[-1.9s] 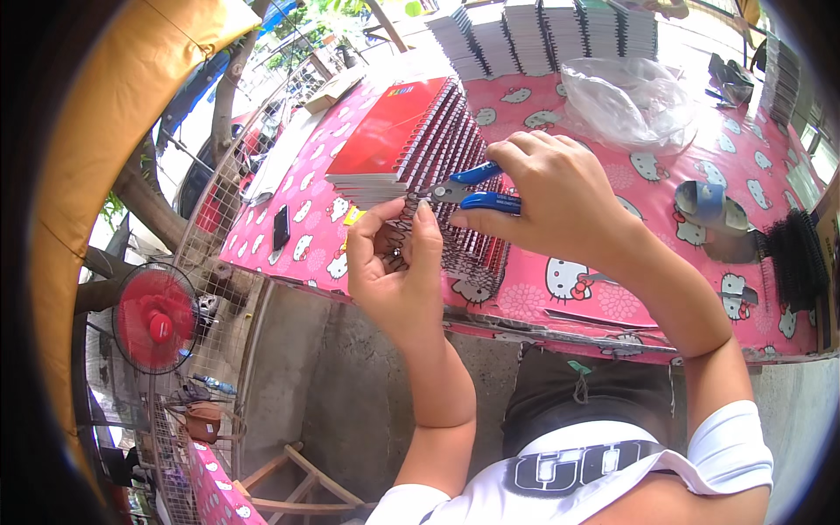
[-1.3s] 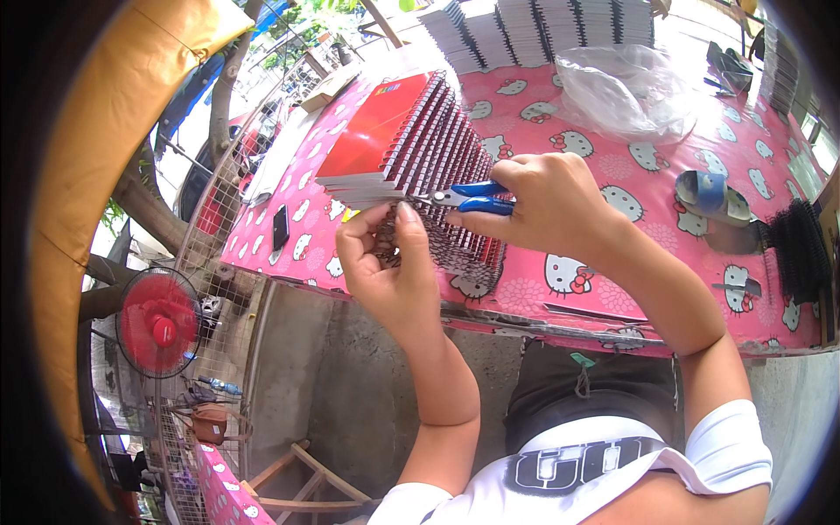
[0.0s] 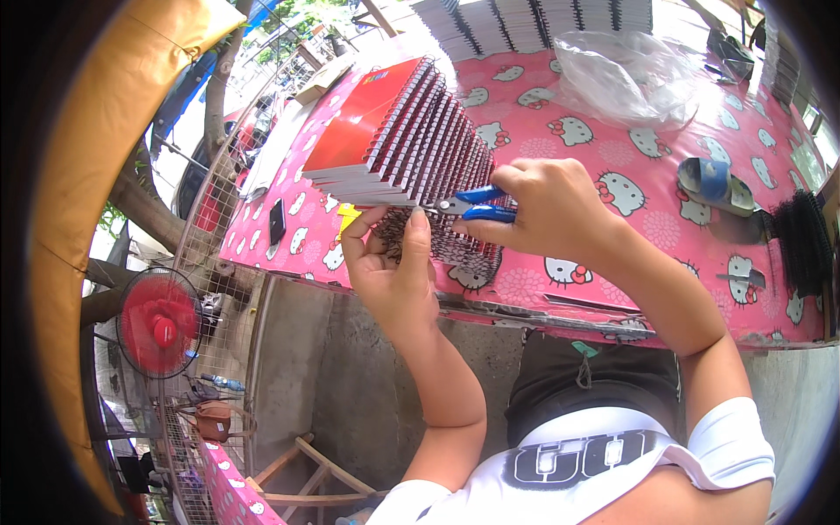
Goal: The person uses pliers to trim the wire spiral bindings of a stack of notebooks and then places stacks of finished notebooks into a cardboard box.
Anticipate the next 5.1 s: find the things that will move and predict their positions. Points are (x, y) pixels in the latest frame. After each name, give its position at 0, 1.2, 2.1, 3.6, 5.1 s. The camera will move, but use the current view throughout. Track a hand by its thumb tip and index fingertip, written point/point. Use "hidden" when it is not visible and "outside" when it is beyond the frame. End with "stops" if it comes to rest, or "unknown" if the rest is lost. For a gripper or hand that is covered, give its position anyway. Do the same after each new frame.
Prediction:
blue-handled cutting pliers: (470, 206) (504, 221) (500, 235) (507, 235) hidden
bunch of black wire spiral offcuts: (394, 234) (409, 250) (415, 264) (434, 262) (431, 269)
left hand: (401, 210)/(380, 206) (428, 235)/(395, 227) (430, 245)/(399, 239) (460, 251)/(423, 242) (459, 259)/(426, 254)
right hand: (475, 230)/(509, 197) (495, 236)/(532, 202) (493, 244)/(525, 211) (504, 250)/(536, 215) unknown

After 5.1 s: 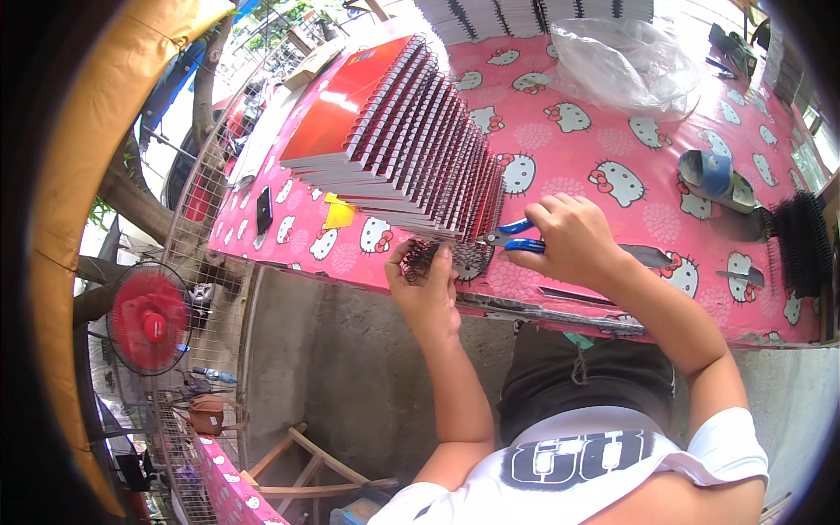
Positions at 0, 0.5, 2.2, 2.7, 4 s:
blue-handled cutting pliers: hidden (510, 238) (520, 243) (515, 241) (518, 255)
bunch of black wire spiral offcuts: (420, 260) (426, 261) (438, 266) (448, 265) (450, 270)
left hand: (449, 250)/(415, 244) (453, 253)/(418, 243) (468, 261)/(425, 252) (477, 259)/(433, 250) (477, 265)/(434, 254)

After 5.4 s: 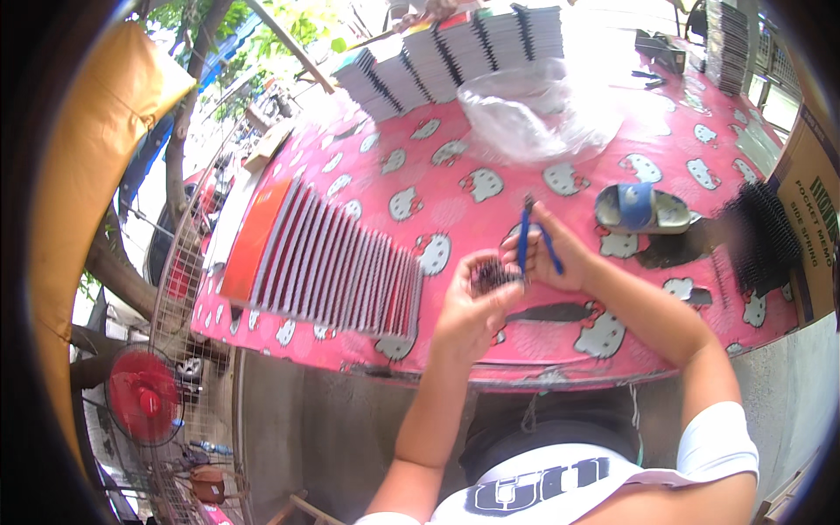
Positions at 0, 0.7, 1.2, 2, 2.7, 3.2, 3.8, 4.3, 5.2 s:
blue-handled cutting pliers: (533, 234) (516, 244) (436, 280) (320, 304) (337, 299) (338, 306) (355, 304) (363, 304) (355, 301)
left hand: (508, 284)/(483, 251) (567, 104)/(532, 81) (268, 201)/(253, 131) (310, 238)/(318, 224) (313, 243)/(309, 255) (305, 254)/(312, 265) (317, 237)/(316, 265) (314, 238)/(309, 265) (299, 322)/(321, 285)
right hand: (532, 205)/(505, 249) (520, 211)/(496, 260) (447, 285)/(442, 271) (314, 285)/(331, 309) (334, 319)/(337, 287) (341, 316)/(349, 295) (357, 326)/(352, 280) (360, 321)/(364, 287) (367, 324)/(355, 275)

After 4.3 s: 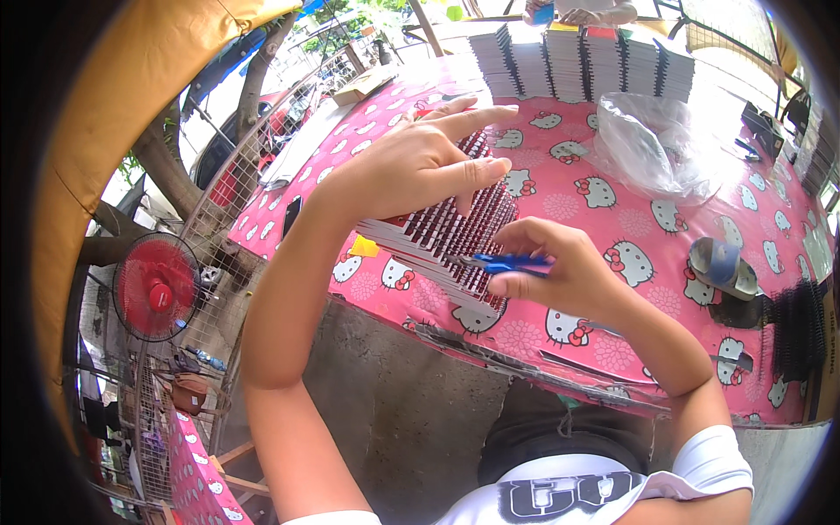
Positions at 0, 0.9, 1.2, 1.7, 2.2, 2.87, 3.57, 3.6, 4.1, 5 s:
blue-handled cutting pliers: (499, 264) (496, 257) (494, 272) (495, 268) (498, 274) (496, 268) (497, 273) (496, 273) (508, 282) (517, 307)
left hand: (496, 176)/(459, 203) (421, 259)/(466, 227) (426, 256)/(467, 229) (431, 264)/(461, 235) (435, 255)/(468, 231) (443, 232)/(455, 233) (448, 242)/(459, 243) (448, 243)/(457, 244) (444, 250)/(471, 247) (451, 254)/(481, 251)
right hand: (495, 280)/(502, 247) (495, 286)/(508, 231) (493, 257)/(493, 272) (497, 299)/(505, 268) (493, 266)/(506, 275) (497, 289)/(510, 242) (497, 295)/(510, 251) (495, 297)/(508, 255) (502, 301)/(517, 259) (493, 298)/(506, 291)

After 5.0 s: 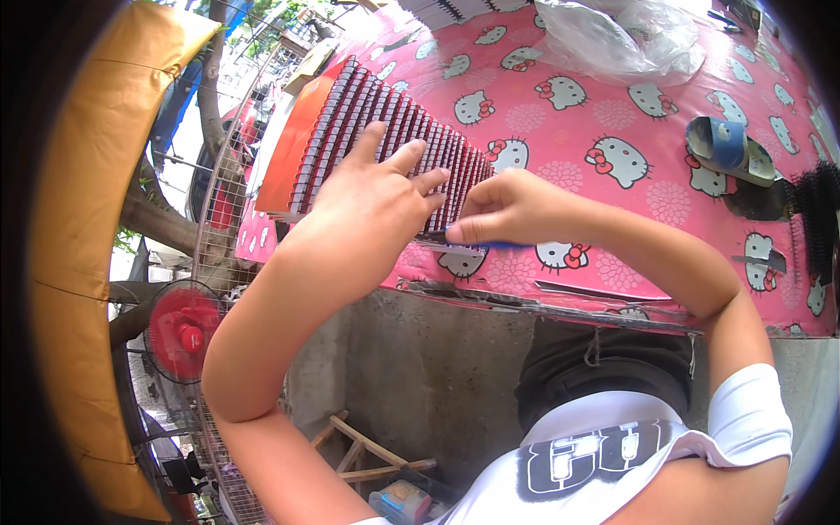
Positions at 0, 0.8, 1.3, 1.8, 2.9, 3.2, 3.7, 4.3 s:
blue-handled cutting pliers: (488, 244) (465, 225) (478, 227) (486, 221) (497, 239) (484, 234) (494, 233) (503, 231)
left hand: (390, 212)/(426, 196) (387, 215)/(427, 191) (403, 213)/(444, 192) (411, 216)/(451, 195) (428, 217)/(468, 199) (426, 217)/(463, 199) (427, 221)/(463, 204) (438, 228)/(469, 217)
right hand: (454, 243)/(474, 228) (473, 242)/(476, 201) (482, 248)/(486, 203) (489, 244)/(491, 203) (476, 229)/(508, 233) (489, 254)/(491, 209) (499, 254)/(503, 214) (503, 254)/(508, 218)

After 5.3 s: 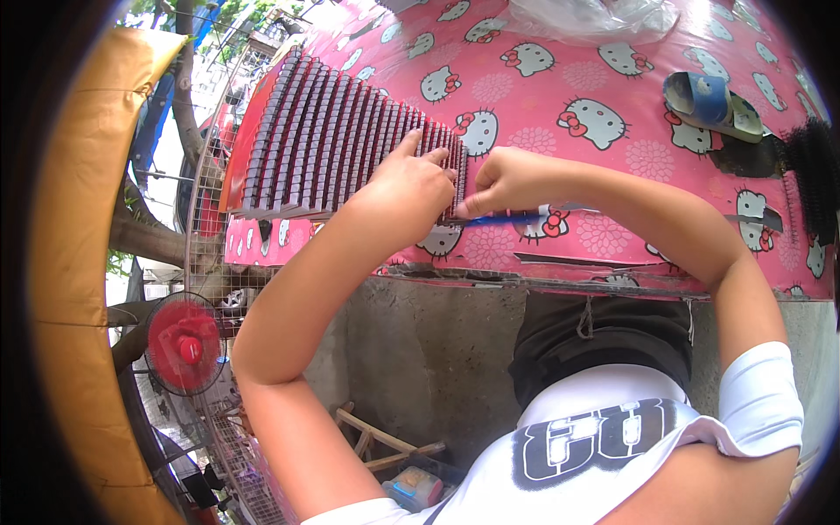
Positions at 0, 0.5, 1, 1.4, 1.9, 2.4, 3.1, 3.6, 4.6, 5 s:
blue-handled cutting pliers: (488, 218) (476, 214) (479, 213) (481, 213) (490, 211) (496, 221) (498, 220) (484, 222) (584, 147) (584, 147)
stack of red spiral notebooks: (335, 146) (335, 146) (335, 146) (335, 146) (335, 146) (335, 146) (335, 146) (335, 146) (339, 161) (354, 150)
left hand: (409, 214)/(444, 194) (411, 213)/(450, 194) (426, 213)/(459, 196) (427, 208)/(454, 197) (427, 213)/(458, 197) (437, 214)/(467, 198) (439, 218)/(454, 207) (442, 215)/(449, 206) (368, 204)/(382, 197) (389, 196)/(417, 179)
right hand: (464, 220)/(491, 211) (484, 231)/(481, 194) (474, 225)/(490, 203) (491, 232)/(485, 195) (496, 233)/(493, 194) (479, 225)/(507, 211) (474, 220)/(505, 218) (497, 232)/(487, 199) (455, 193)/(472, 153) (444, 118)/(436, 149)

